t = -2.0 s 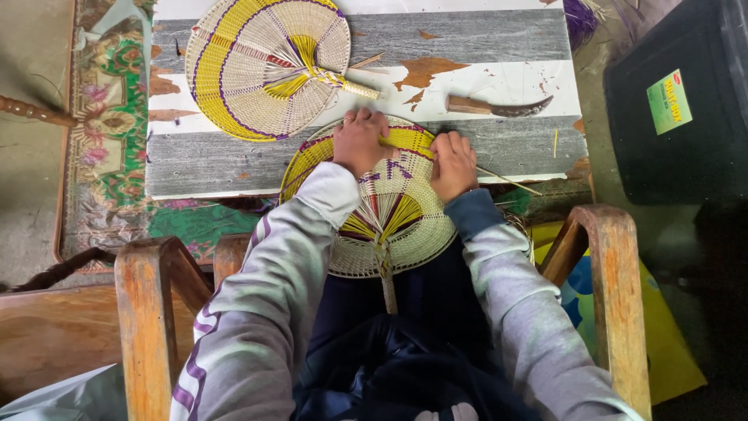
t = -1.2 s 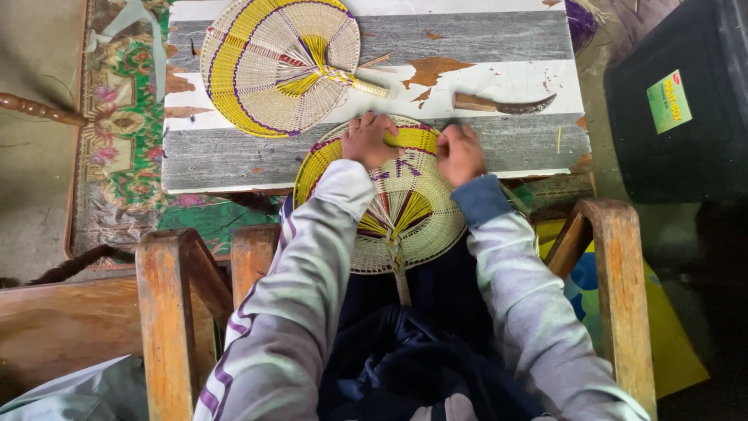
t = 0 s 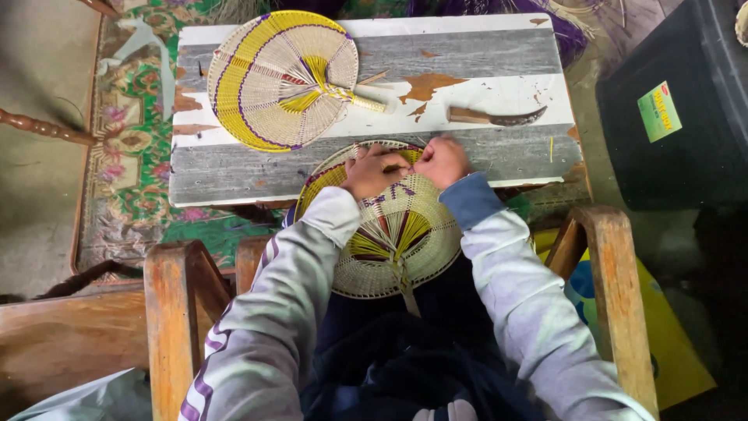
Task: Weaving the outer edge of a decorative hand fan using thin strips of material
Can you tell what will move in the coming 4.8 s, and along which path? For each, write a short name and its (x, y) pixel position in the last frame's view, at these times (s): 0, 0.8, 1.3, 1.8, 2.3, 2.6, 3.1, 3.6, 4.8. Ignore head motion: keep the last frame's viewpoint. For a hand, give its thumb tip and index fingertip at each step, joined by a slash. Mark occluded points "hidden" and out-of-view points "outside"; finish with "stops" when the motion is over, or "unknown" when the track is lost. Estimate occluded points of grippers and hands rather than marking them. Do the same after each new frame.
left hand: (406, 174)/(408, 169) (403, 162)/(404, 164) (405, 163)/(403, 164) (406, 162)/(403, 164) (396, 160)/(394, 160) (395, 159)/(393, 159) (398, 160)/(394, 161) (399, 160)/(395, 161) (401, 159)/(400, 158)

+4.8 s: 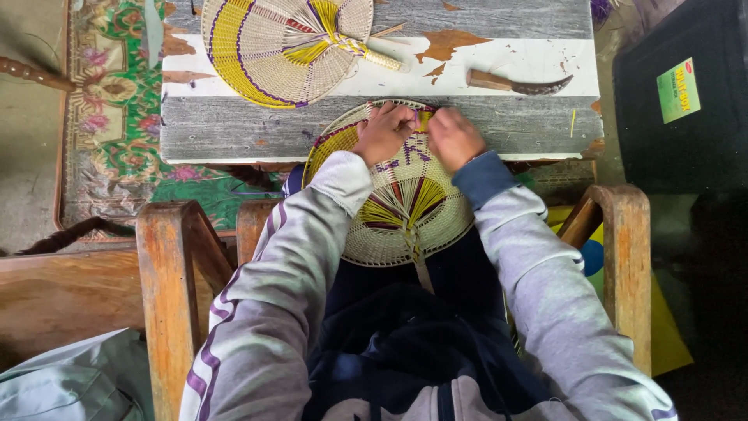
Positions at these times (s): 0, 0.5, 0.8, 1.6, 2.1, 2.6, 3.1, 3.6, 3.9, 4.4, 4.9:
thin weaving strip: hidden (501, 167) (499, 152) (493, 143) stops
right hand: (429, 136)/(434, 126) (443, 127)/(453, 126) (437, 138)/(443, 133) (431, 139)/(444, 132) (430, 145)/(433, 128) (433, 143)/(440, 130) stops

